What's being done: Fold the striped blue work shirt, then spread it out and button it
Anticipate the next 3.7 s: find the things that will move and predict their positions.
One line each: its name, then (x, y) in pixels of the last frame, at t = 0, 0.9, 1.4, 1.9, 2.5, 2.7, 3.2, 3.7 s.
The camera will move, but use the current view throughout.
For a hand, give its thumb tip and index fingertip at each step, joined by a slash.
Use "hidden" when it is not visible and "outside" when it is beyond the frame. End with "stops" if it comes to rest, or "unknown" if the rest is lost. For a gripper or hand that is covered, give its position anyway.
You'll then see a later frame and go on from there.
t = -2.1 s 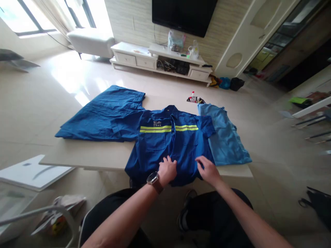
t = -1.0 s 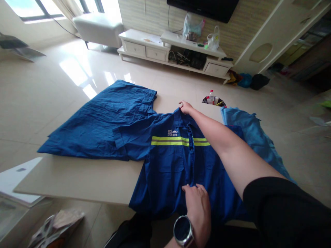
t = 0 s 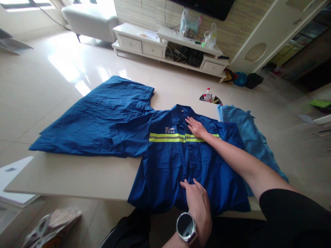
left hand: (196, 190)/(195, 179) (195, 190)/(194, 178) (193, 189)/(191, 178) (199, 188)/(193, 186) (200, 190)/(193, 188) (200, 190)/(193, 187) (198, 187)/(191, 180) (198, 188)/(191, 179)
right hand: (188, 125)/(185, 119) (171, 115)/(172, 108) (241, 136)/(245, 137) (238, 134)/(240, 134) (215, 153)/(208, 143) (212, 153)/(205, 141) (204, 147)/(200, 138) (205, 141)/(205, 133)

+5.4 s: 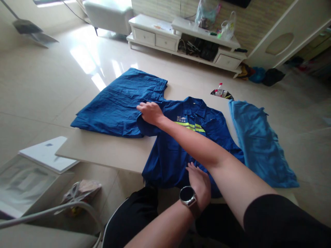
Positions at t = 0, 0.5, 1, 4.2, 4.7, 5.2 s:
blue work shirt with yellow stripes: (189, 143) (192, 146) (193, 146) (199, 155) (200, 162) (191, 156)
left hand: (200, 174)/(198, 166) (201, 176)/(197, 167) (202, 176)/(197, 168) (147, 174)/(148, 172) (137, 179)/(137, 181) unknown
right hand: (144, 111)/(140, 111) (186, 133)/(181, 130) (173, 141)/(168, 130) (253, 196)/(249, 196) (249, 193)/(246, 194) (238, 195)/(241, 199)

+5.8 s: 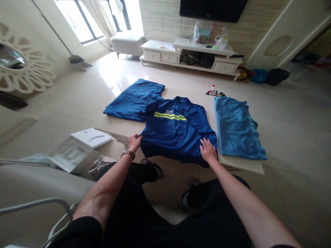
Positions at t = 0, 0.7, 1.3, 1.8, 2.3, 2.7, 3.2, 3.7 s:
left hand: (142, 137)/(140, 138) (155, 137)/(156, 130) (145, 119)/(142, 117) (149, 115)/(149, 109) (150, 123)/(153, 117) (159, 124)/(159, 120) (157, 126)/(158, 119) (163, 126)/(165, 119)

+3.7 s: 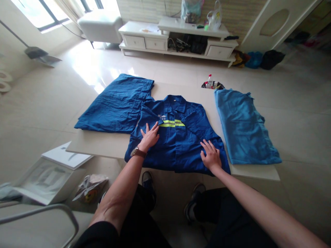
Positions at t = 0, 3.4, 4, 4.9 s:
blue work shirt with yellow stripes: (176, 138) (181, 179) (186, 216) (187, 172)
left hand: (158, 135)/(160, 125) (120, 204)/(110, 172) outside/(99, 219) (102, 144)/(110, 145)
right hand: (202, 151)/(200, 143) (252, 222)/(246, 184) outside/(270, 233) (277, 165)/(267, 157)

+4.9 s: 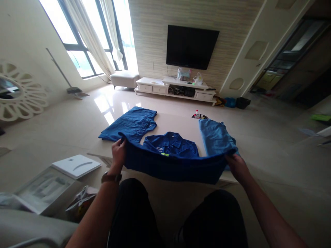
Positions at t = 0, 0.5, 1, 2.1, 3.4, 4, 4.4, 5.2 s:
blue work shirt with yellow stripes: (173, 160) (169, 158) (171, 158) (171, 157) (215, 150) (226, 138) (223, 144) (223, 144)
left hand: (127, 140)/(128, 143) (137, 152)/(132, 151) (142, 146)/(137, 145) (142, 141)/(137, 139) (170, 116)/(169, 115) (192, 124)/(191, 124) (170, 163)/(170, 163) (145, 184)/(143, 176)
right hand: (223, 155)/(222, 154) (201, 163)/(203, 161) (205, 161)/(206, 162) (205, 155)/(206, 158) (300, 150)/(302, 148) (217, 154)/(217, 156) (217, 182)/(217, 181) (219, 196)/(218, 188)

